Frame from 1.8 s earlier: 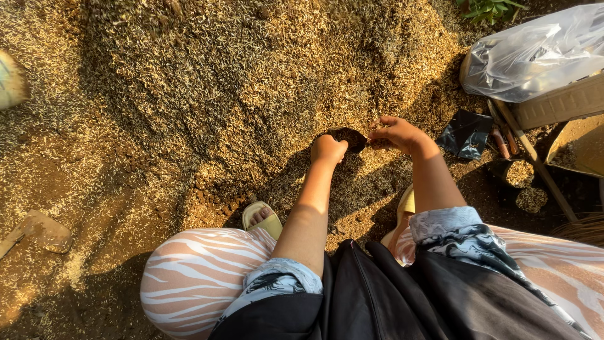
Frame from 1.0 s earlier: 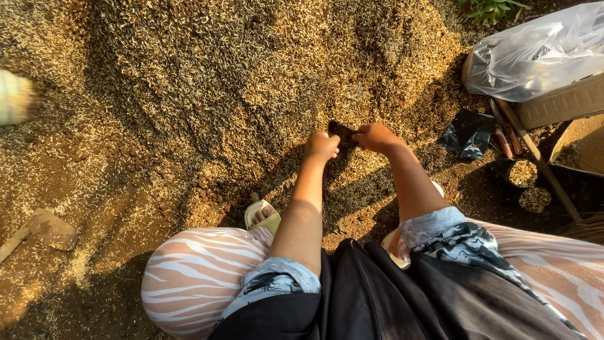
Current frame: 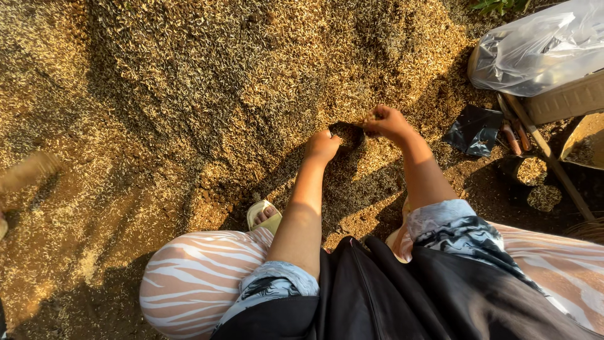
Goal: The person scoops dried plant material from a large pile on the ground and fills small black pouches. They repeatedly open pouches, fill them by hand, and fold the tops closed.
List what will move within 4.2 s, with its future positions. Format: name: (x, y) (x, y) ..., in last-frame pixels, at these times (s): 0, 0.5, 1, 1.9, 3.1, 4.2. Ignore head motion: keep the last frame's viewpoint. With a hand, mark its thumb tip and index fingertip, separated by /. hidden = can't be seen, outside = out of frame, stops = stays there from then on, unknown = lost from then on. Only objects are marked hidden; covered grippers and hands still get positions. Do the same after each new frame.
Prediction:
left hand: (336, 140)/(332, 148) (336, 138)/(337, 147) (335, 139)/(336, 144) (340, 135)/(329, 131) (336, 131)/(333, 133) (333, 127)/(331, 128)
right hand: (364, 124)/(364, 119) (364, 148)/(342, 143) (355, 153)/(350, 148) (356, 133)/(370, 140) (363, 134)/(362, 132) (349, 129)/(349, 123)

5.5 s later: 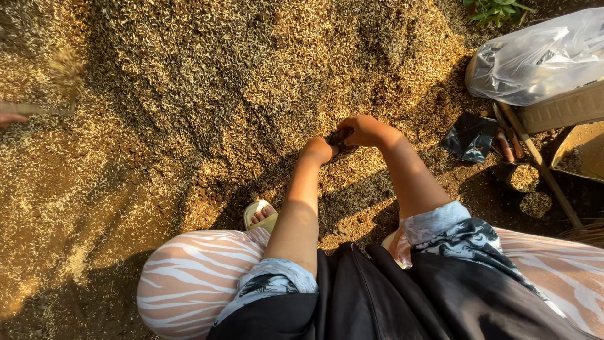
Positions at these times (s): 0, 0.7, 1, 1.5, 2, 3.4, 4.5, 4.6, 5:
left hand: (333, 153)/(327, 156) (329, 152)/(326, 151) (331, 151)/(328, 155) (329, 148)/(329, 156) (332, 148)/(329, 156) (330, 142)/(325, 145) (330, 138)/(325, 142) stops
right hand: (350, 140)/(339, 131) (360, 164)/(362, 143) (363, 140)/(367, 135) (352, 152)/(336, 141) (352, 157)/(333, 147) (348, 140)/(338, 133) (390, 128)/(379, 118) (380, 129)/(371, 116) (396, 100)/(395, 98)

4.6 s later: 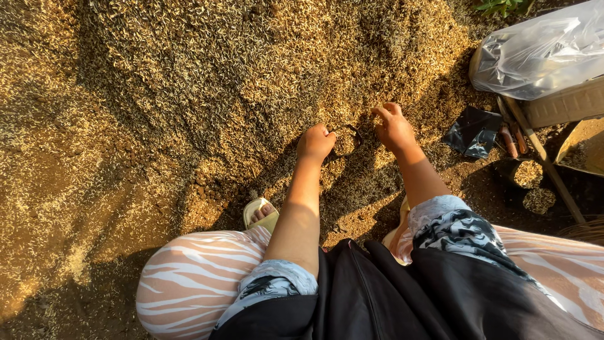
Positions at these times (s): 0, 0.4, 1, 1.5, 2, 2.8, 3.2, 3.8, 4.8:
left hand: (332, 137)/(326, 141) (332, 135)/(326, 140) (331, 137)/(326, 140) (333, 145)/(326, 148) (329, 147)/(327, 151) (332, 143)/(330, 150) (337, 145)/(329, 158) (333, 149)/(327, 152) (333, 145)/(325, 148)
right hand: (381, 127)/(373, 114) (398, 97)/(397, 95) (357, 128)/(353, 122) (350, 141)/(344, 136) (349, 138)/(335, 138) (351, 164)/(341, 145) (359, 171)/(363, 154) (362, 144)/(358, 139) (357, 128)/(342, 122)

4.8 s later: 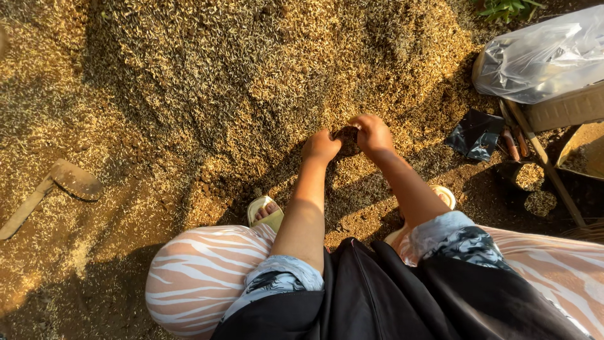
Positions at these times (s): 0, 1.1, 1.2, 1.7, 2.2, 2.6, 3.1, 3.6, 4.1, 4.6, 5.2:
small black plastic pouch: (348, 141) (347, 143) (346, 144) (344, 146) (347, 141) (349, 138) (346, 141) (349, 146) (476, 155) (527, 181) (510, 185)
left hand: (338, 144)/(331, 147) (335, 146)/(331, 148) (333, 146)/(332, 149) (335, 144)/(332, 149) (341, 133)/(338, 132) (344, 140)/(330, 147) (340, 145)/(331, 152) (346, 140)/(342, 144) (433, 138)/(424, 140) (453, 146)/(447, 148) (429, 141)/(424, 145)
right hand: (364, 127)/(348, 121) (357, 132)/(345, 128) (359, 136)/(348, 131) (351, 166)/(343, 145) (351, 135)/(352, 129) (352, 140)/(365, 132) (350, 145)/(362, 135) (349, 158)/(350, 126) (464, 170)/(489, 146) (497, 191)/(528, 181) (491, 147)/(510, 142)

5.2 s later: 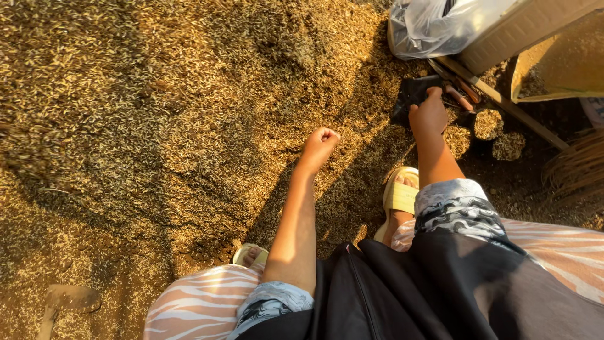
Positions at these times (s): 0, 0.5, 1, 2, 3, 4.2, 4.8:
small black plastic pouch: (412, 98) (319, 111) (275, 142) (277, 149) (266, 131) (277, 130) (294, 125)
left hand: (340, 137)/(338, 142) (313, 121)/(310, 122) (254, 145)/(257, 148) (246, 154)/(249, 155) (250, 149)/(249, 154) (255, 149)/(250, 149) (246, 136)/(248, 143)
right hand: (413, 107)/(429, 94) (319, 118)/(326, 119) (267, 143)/(275, 145) (258, 158)/(259, 153) (260, 142)/(263, 138) (273, 136)/(278, 125) (291, 139)/(286, 129)

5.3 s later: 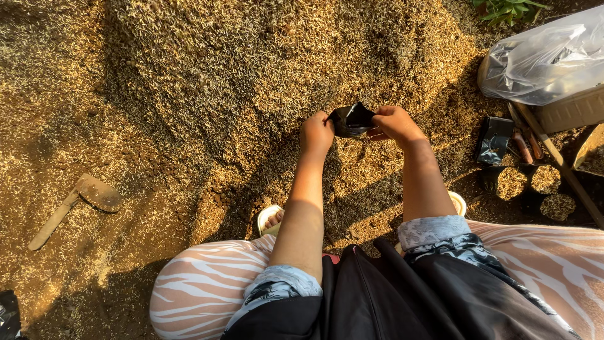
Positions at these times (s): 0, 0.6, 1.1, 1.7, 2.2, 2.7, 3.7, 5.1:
small black plastic pouch: (352, 120) (351, 116) (348, 112) (355, 114) (359, 123) (361, 125) (350, 133) (350, 137)
left hand: (328, 122)/(330, 124) (329, 120)/(327, 126) (329, 120)/(328, 125) (332, 119)/(331, 118) (338, 120)/(338, 122) (343, 120)/(341, 116) (334, 121)/(331, 125) (342, 125)/(342, 127)
right hand: (372, 119)/(366, 119) (375, 88)/(375, 99) (363, 105)/(369, 111) (373, 92)/(370, 101) (367, 108)/(367, 111) (360, 106)/(357, 121) (340, 158)/(343, 148) (356, 151)/(364, 124)

